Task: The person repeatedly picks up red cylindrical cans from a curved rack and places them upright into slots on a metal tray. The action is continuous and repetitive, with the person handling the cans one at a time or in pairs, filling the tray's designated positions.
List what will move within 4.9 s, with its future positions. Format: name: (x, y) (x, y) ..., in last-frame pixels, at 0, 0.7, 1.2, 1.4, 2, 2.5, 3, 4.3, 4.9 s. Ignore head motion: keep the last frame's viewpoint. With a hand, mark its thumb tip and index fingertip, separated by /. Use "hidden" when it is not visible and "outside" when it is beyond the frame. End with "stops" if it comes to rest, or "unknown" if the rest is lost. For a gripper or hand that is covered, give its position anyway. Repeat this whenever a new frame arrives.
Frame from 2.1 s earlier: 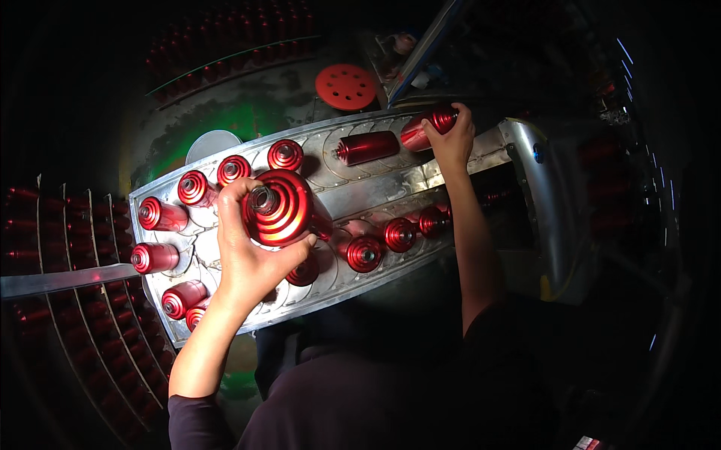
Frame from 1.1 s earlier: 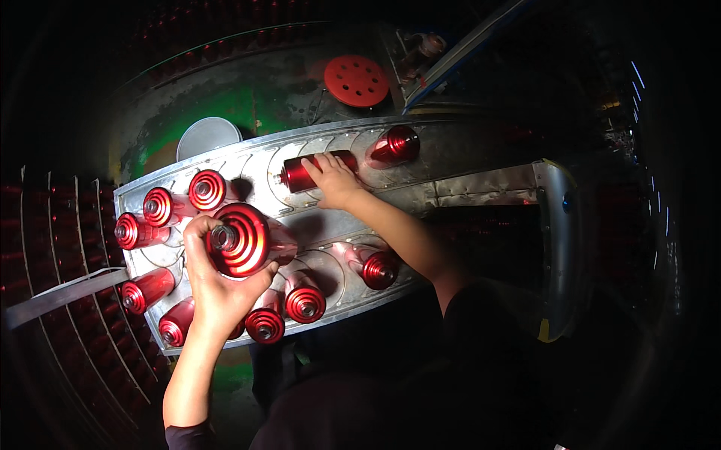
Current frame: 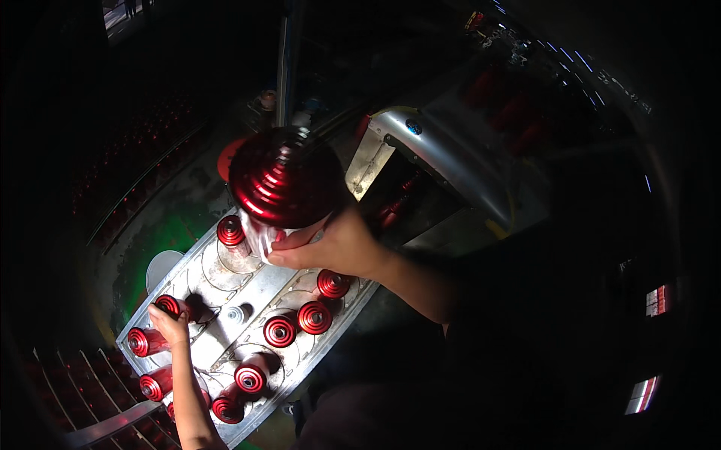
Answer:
red metal can: (170, 308) (158, 326) stops
red metal can: (286, 186) (500, 94) hidden hidden hidden hidden hidden hidden hidden
left hand: (180, 315)/(150, 303) (175, 398)/(145, 385) outside outside unknown
right hand: (274, 262)/(275, 176) (497, 92)/(532, 94) (459, 139)/(471, 91) outside unknown

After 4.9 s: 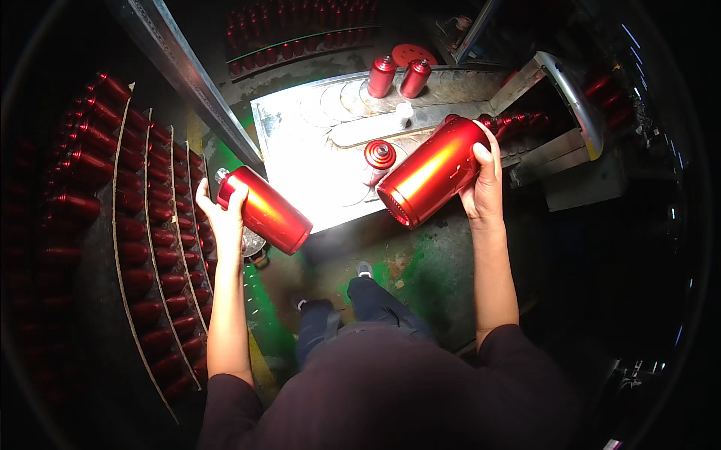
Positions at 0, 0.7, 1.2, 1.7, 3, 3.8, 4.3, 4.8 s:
red metal can: (434, 171) (450, 137) (471, 131) hidden hidden hidden hidden hidden
red metal can: (265, 210) (383, 161) (412, 143) hidden hidden hidden hidden hidden
red metal can: hidden hidden hidden (39, 253) (72, 267) (140, 193) (145, 228) (255, 242)
red metal can: hidden hidden hidden hidden (72, 306) (126, 237) (133, 243) (208, 259)
left hand: (240, 187)/(207, 179) (388, 179)/(378, 151) (336, 227)/(312, 193) (77, 320)/(59, 317) (51, 304)/(45, 292) (116, 233)/(138, 224) (119, 233)/(140, 223) (183, 228)/(195, 217)
right hand: (479, 147)/(473, 125) (439, 142)/(446, 125) (477, 127)/(480, 112) (110, 274)/(79, 255) (81, 238)/(87, 217) (158, 181)/(143, 190) (167, 199)/(152, 211) (283, 200)/(262, 204)

